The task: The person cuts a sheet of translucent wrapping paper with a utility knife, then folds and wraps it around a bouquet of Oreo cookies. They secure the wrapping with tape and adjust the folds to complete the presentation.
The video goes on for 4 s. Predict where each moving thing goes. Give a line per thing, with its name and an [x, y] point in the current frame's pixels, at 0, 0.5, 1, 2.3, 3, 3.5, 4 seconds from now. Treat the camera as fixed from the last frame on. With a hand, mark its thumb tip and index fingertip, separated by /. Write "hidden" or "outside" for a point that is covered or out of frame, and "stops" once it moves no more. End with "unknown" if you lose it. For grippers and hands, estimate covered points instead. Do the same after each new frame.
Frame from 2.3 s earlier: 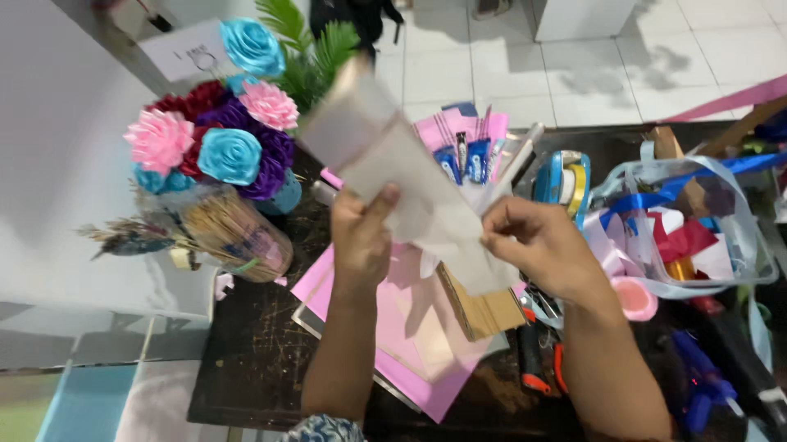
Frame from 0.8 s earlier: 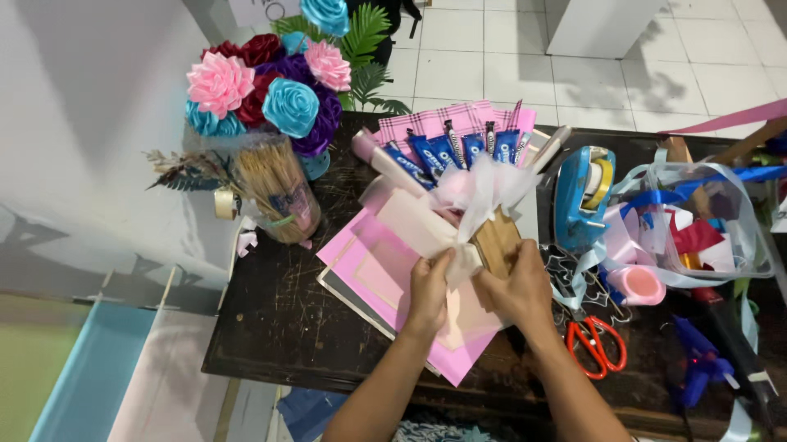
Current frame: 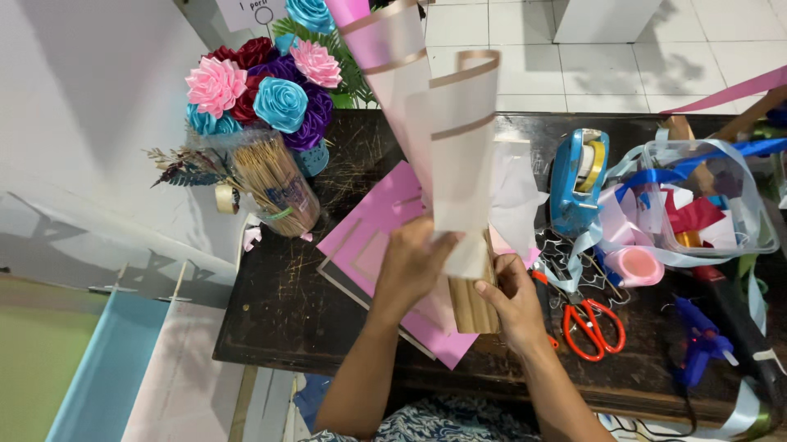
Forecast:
Oreo bouquet with cardboard base: [418, 141] [413, 133] [424, 144] [439, 185] [491, 197] [577, 194] [535, 191]
folded translucent gold-edged wrapping sheet: [461, 166] [452, 177] [467, 200] [524, 243] [580, 258] [654, 287] [619, 284]
left hand: [460, 257]/[447, 259] [457, 229]/[434, 225] [473, 257]/[453, 222] [464, 290]/[439, 250] [478, 296]/[457, 282] [514, 300]/[501, 314] [494, 300]/[495, 289]
right hand: [481, 290]/[498, 280] [478, 299]/[497, 289] [495, 325]/[508, 307] [512, 297]/[509, 276] [519, 312]/[503, 276] [542, 318]/[522, 301] [526, 307]/[507, 279]

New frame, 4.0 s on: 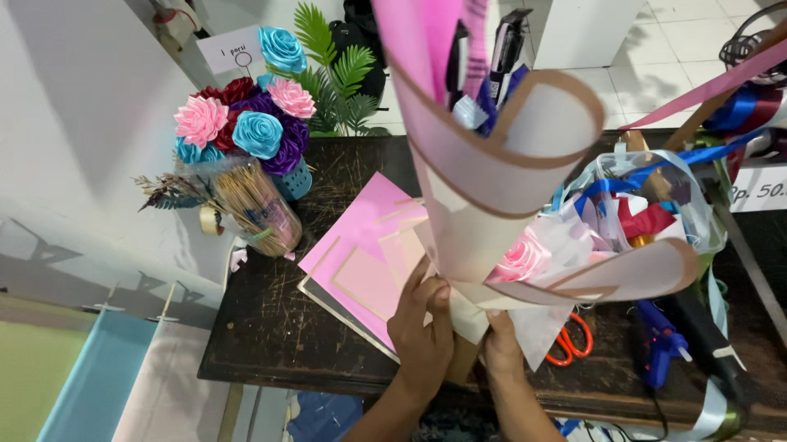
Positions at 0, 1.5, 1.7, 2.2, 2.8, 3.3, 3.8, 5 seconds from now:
Oreo bouquet with cardboard base: [486, 203] [463, 173] [461, 159] [479, 178] [424, 191] [396, 174] [431, 180] [438, 171]
folded translucent gold-edged wrapping sheet: [566, 285] [505, 213] [506, 204] [469, 231] [370, 273] [397, 210] [475, 233] [463, 202]
left hand: [441, 301]/[444, 291] [456, 285]/[416, 253] [451, 280]/[415, 248] [455, 287]/[423, 250] [442, 299]/[408, 270] [427, 272]/[385, 261] [443, 286]/[405, 265] [436, 273]/[400, 241]
right hand: [492, 313]/[476, 289] [458, 300]/[447, 276] [462, 298]/[450, 278] [473, 287]/[455, 277] [452, 292]/[453, 264] [437, 299]/[438, 263] [442, 276]/[434, 245] [430, 270]/[418, 254]

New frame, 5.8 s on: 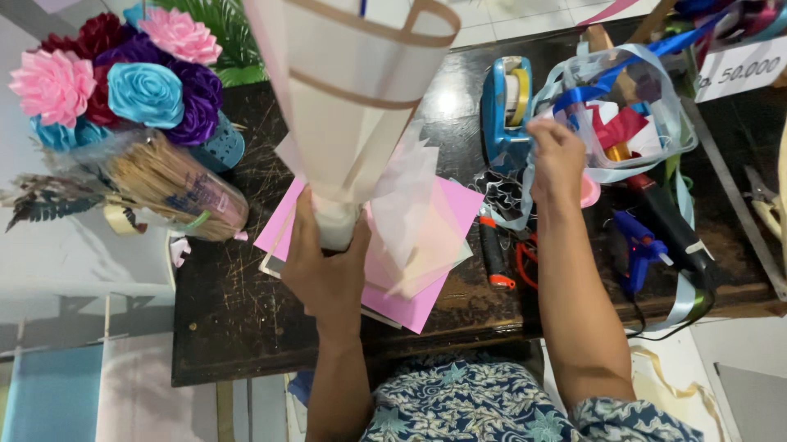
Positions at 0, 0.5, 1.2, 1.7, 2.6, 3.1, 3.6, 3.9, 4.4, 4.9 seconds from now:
Oreo bouquet with cardboard base: [357, 129] [365, 135] [380, 112] [373, 123] [351, 133] [351, 134] [372, 133] [384, 123] [404, 100] [411, 100]
folded translucent gold-edged wrapping sheet: [344, 117] [373, 97] [413, 94] [400, 105] [340, 134] [311, 148] [324, 155] [395, 138] [463, 118] [468, 114]
left hand: [366, 217]/[308, 193] [376, 217]/[323, 192] [399, 218]/[346, 191] [392, 222]/[338, 197] [387, 235]/[321, 211] [383, 237]/[316, 215] [407, 238]/[345, 208] [402, 253]/[350, 215] [382, 221]/[368, 214] [392, 219]/[379, 226]
right hand: [529, 132]/[530, 130] [477, 222]/[476, 225] [390, 217]/[400, 222] [394, 221]/[397, 216] [385, 219]/[411, 215] [403, 283]/[397, 268] [393, 282]/[416, 233] [396, 293]/[409, 225] [409, 287]/[419, 231] [422, 288]/[424, 221]

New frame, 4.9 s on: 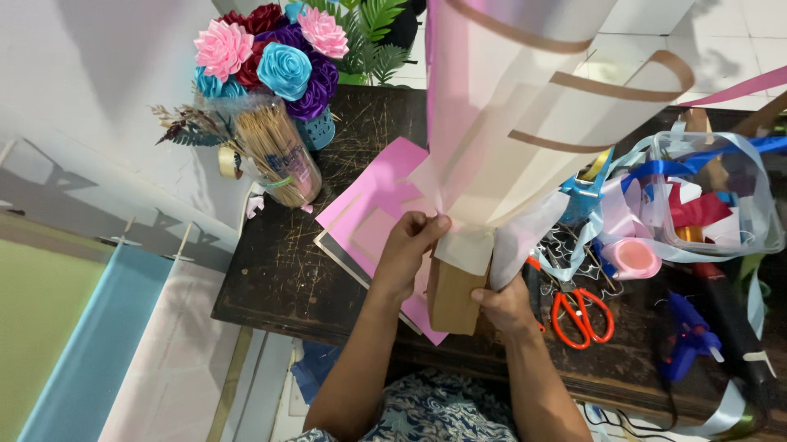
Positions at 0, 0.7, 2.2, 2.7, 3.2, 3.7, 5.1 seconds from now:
Oreo bouquet with cardboard base: [498, 129] [436, 139] [488, 123] [495, 126] [500, 130] [496, 132] [512, 147]
folded translucent gold-edged wrapping sheet: [547, 153] [535, 148] [575, 158] [585, 159] [597, 167] [591, 163] [549, 143]
left hand: [450, 227]/[434, 232] [462, 227]/[420, 213] [493, 197]/[441, 186] [505, 197]/[454, 185] [510, 207]/[460, 193] [516, 209]/[462, 196] [483, 202]/[506, 210]
right hand: [456, 301]/[476, 242] [476, 289]/[475, 268] [600, 203]/[598, 203] [578, 229]/[574, 218] [518, 217]/[524, 208] [518, 212]/[533, 223] [485, 297]/[517, 251]

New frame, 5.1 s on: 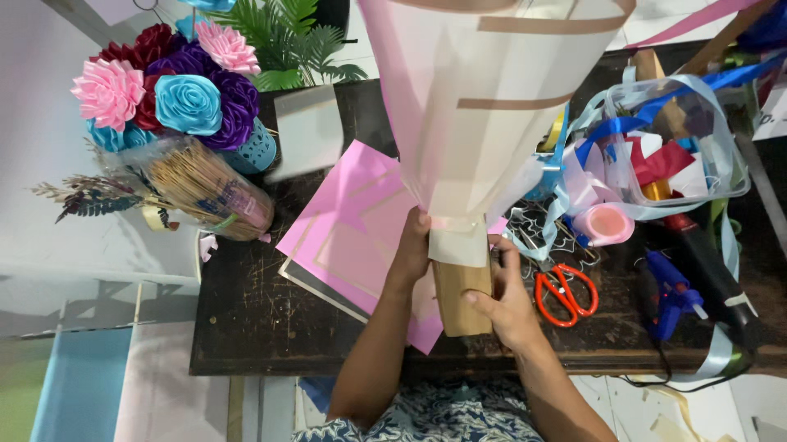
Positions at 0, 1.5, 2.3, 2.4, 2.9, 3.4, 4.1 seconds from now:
Oreo bouquet with cardboard base: [461, 135] [423, 161] stops
folded translucent gold-edged wrapping sheet: [498, 123] [361, 178] stops
translucent gold-edged wrapping sheet: [363, 264] [363, 264] [343, 261] [346, 262] [363, 283] [360, 277] [339, 261]
translucent gold-edged wrapping sheet: [387, 227] [387, 227] [275, 298] [270, 300] [308, 260] [305, 273] [279, 272]
left hand: [439, 207]/[468, 205] [372, 287]/[355, 281] [295, 309]/[263, 286] [293, 313]/[262, 289] [354, 303]/[336, 287] [303, 299]/[293, 293] [346, 275]/[345, 266]
right hand: [462, 303]/[488, 243] [436, 260]/[471, 240] [399, 298]/[395, 294] [415, 298]/[411, 297] [426, 307]/[437, 286] [406, 316]/[425, 286] [412, 319]/[385, 302]

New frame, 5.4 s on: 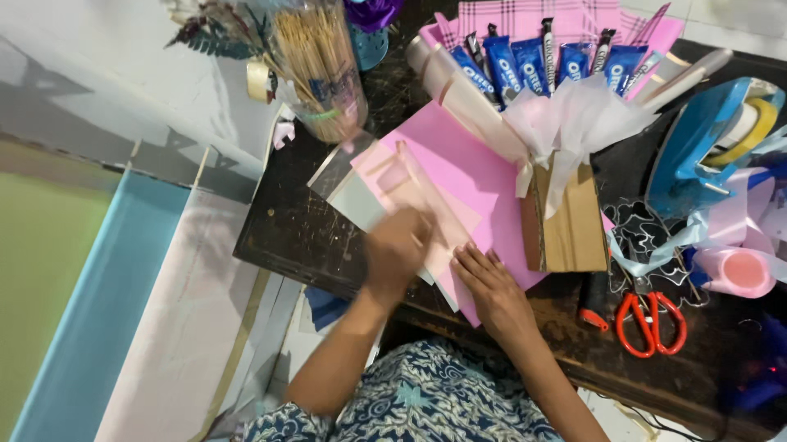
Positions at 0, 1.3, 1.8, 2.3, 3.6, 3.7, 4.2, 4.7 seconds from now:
translucent gold-edged wrapping sheet: [428, 209] [439, 226] [441, 234] stops
left hand: [426, 225]/[431, 244] [455, 253]/[422, 176] [449, 247]/[423, 169] [455, 256]/[424, 176] [453, 254]/[421, 176] [454, 253]/[421, 176] [452, 254]/[421, 177] [447, 250]/[422, 170]
right hand: [473, 292]/[451, 270] [481, 302]/[463, 279] [736, 241]/[735, 243] [701, 174]/[712, 192] [690, 183]/[705, 187] [691, 182]/[702, 187] [688, 180]/[708, 182] [724, 183]/[719, 190]

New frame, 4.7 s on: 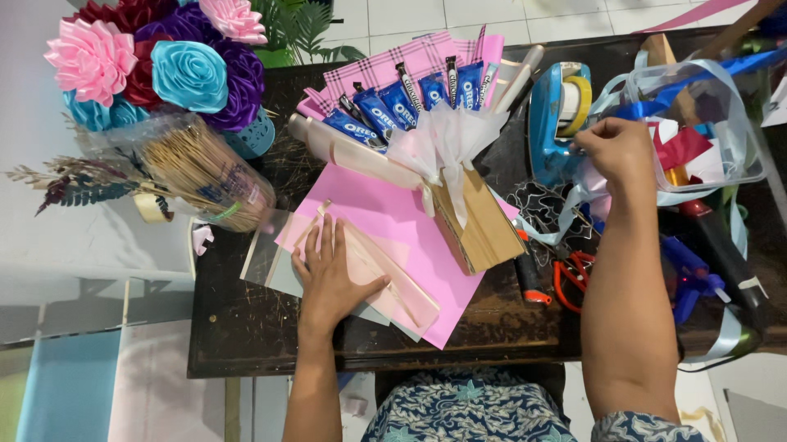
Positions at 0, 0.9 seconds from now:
right hand: [581, 145]/[579, 152] [596, 152]/[603, 160]

